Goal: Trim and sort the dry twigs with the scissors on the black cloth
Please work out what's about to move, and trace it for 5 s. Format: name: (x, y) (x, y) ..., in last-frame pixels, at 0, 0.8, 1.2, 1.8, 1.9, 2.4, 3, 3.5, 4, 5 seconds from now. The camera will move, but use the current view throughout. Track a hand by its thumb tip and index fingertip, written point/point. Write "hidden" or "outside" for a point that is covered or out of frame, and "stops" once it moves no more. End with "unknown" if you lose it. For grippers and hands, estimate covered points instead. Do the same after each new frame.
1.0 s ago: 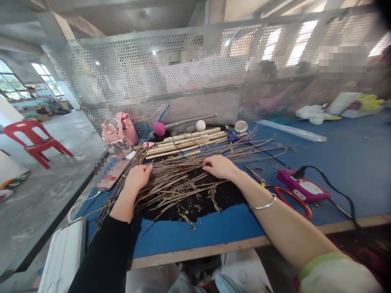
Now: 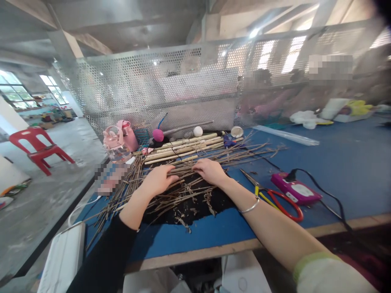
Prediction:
bundle of long dry twigs: (185, 167) (188, 171) (184, 170) (173, 171) (171, 171) (171, 171) (168, 173) (178, 172) (177, 170) (176, 167)
left hand: (175, 176)/(175, 171) (184, 180)/(183, 181) (164, 175)/(164, 170) (165, 173)/(163, 175) (165, 172)/(163, 176) (165, 173)/(164, 176) (165, 174)/(165, 177) (164, 172)/(163, 177) (160, 175)/(158, 181) (159, 172)/(157, 178)
right hand: (195, 170)/(192, 170) (197, 167)/(194, 168) (200, 172)/(194, 171) (179, 174)/(182, 173) (175, 173)/(182, 172) (177, 171)/(178, 174) (170, 179)/(169, 181) (201, 186)/(203, 189) (197, 162)/(194, 162) (191, 160)/(195, 158)

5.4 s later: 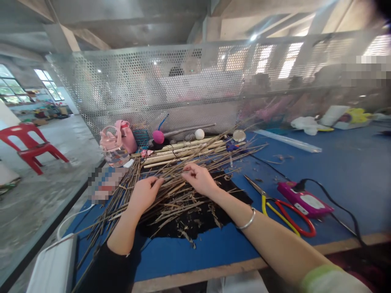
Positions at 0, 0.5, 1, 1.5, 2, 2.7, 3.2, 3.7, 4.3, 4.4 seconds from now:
bundle of long dry twigs: (174, 174) (176, 170) (174, 171) (178, 184) (185, 182) (183, 176) (180, 176) (180, 178) (181, 173) (181, 173)
left hand: (162, 178)/(161, 186) (163, 178)/(161, 186) (161, 178)/(158, 183) (157, 196)/(153, 196) (164, 195)/(164, 186) (161, 182)/(162, 186) (165, 184)/(163, 178) (161, 195)/(158, 182) (158, 183)/(155, 185) (159, 186)/(155, 186)
right hand: (183, 174)/(183, 172) (181, 188)/(178, 192) (192, 176)/(192, 179) (212, 193)/(207, 192) (236, 189)/(225, 185) (218, 179)/(213, 178) (206, 186)/(197, 184) (209, 182)/(198, 182) (208, 175)/(200, 175) (208, 176)/(200, 175)

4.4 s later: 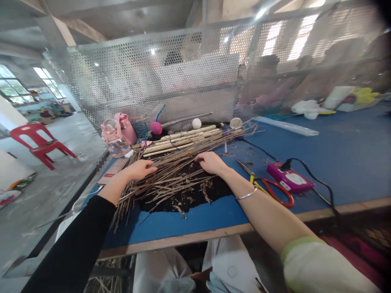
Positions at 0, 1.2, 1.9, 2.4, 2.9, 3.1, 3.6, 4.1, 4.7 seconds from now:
bundle of long dry twigs: (177, 160) (179, 158) (177, 161) (174, 157) (167, 156) (167, 162) (161, 158) (167, 161) (175, 164)
left hand: (157, 171)/(154, 171) (157, 177)/(152, 176) (149, 180)/(151, 174) (153, 172)/(151, 167) (148, 178)/(149, 172) (143, 186)/(145, 178) (146, 177)/(146, 173) (157, 183)/(156, 178) (169, 190)/(166, 184)
right hand: (202, 161)/(195, 161) (201, 160)/(197, 152) (200, 153)/(197, 152) (197, 159)/(191, 158) (168, 178)/(164, 177) (168, 177)/(164, 176) (157, 177)/(160, 180) (164, 178)/(167, 186) (164, 177)/(167, 187)

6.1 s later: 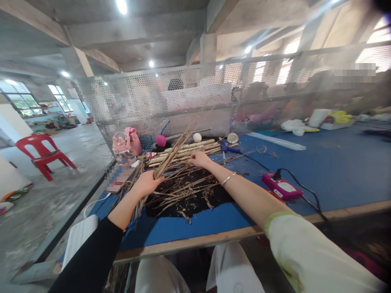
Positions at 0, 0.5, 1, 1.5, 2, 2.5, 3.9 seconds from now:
bundle of long dry twigs: (170, 157) (172, 162) (171, 160) (171, 160) (168, 161) (173, 160) (189, 166)
small strip of dry bark: hidden hidden (220, 185) (250, 288) stops
left hand: (163, 177)/(159, 178) (164, 179)/(162, 174) (160, 177)/(159, 174) (163, 177)/(160, 173) (162, 182)/(160, 181) (172, 180)/(168, 179) (194, 190)/(187, 193)
right hand: (188, 160)/(191, 160) (187, 160)/(187, 159) (231, 175)/(224, 175) (243, 240)/(237, 243) (204, 176)/(201, 177) (203, 167)/(201, 170) (181, 161)/(181, 170)

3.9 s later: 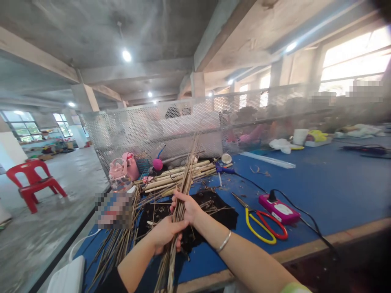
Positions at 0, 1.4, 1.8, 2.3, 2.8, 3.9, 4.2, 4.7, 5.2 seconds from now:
bundle of long dry twigs: (184, 192) (199, 180) (194, 178) (184, 177) (186, 180) (209, 163) (204, 163) (206, 159) (219, 157)
left hand: (191, 219)/(183, 223) (136, 242)/(150, 236) (160, 223)/(169, 222) (186, 216)/(184, 222) (184, 216)/(178, 225) (160, 197)/(160, 194) (156, 219)/(161, 215) (159, 219)/(162, 219) (183, 207)/(188, 206)
right hand: (176, 187)/(176, 197) (196, 162)/(199, 164) (182, 180)/(187, 181) (177, 196)/(183, 192) (181, 202)/(183, 196) (191, 187)/(195, 180) (192, 200)/(194, 197) (196, 179)/(200, 179) (207, 180)/(209, 180)

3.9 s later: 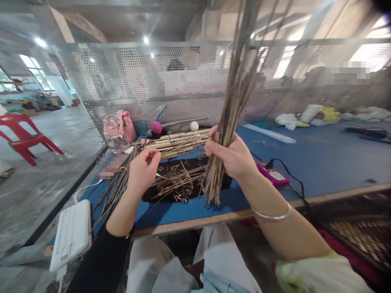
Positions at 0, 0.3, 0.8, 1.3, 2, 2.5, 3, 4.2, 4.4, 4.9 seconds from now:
bundle of long dry twigs: (230, 116) (219, 120) (218, 119) (233, 117) (245, 119) (230, 120) (207, 120) (182, 176) (194, 188) (173, 179)
left hand: (163, 155)/(162, 153) (156, 176)/(161, 173) (159, 176)/(162, 176) (183, 168)/(187, 168) (177, 157)/(175, 165) (209, 231)/(213, 240) (213, 240)/(213, 227) (195, 186)/(182, 190) (202, 211)/(190, 214) (182, 205)/(172, 210)
right hand: (203, 144)/(206, 137) (198, 159)/(200, 157) (203, 140)/(206, 141) (215, 142)/(216, 143) (232, 140)/(226, 141) (214, 139)/(216, 142) (192, 135)/(196, 143) (209, 153)/(203, 140) (220, 151)/(204, 136) (209, 160)/(200, 133)

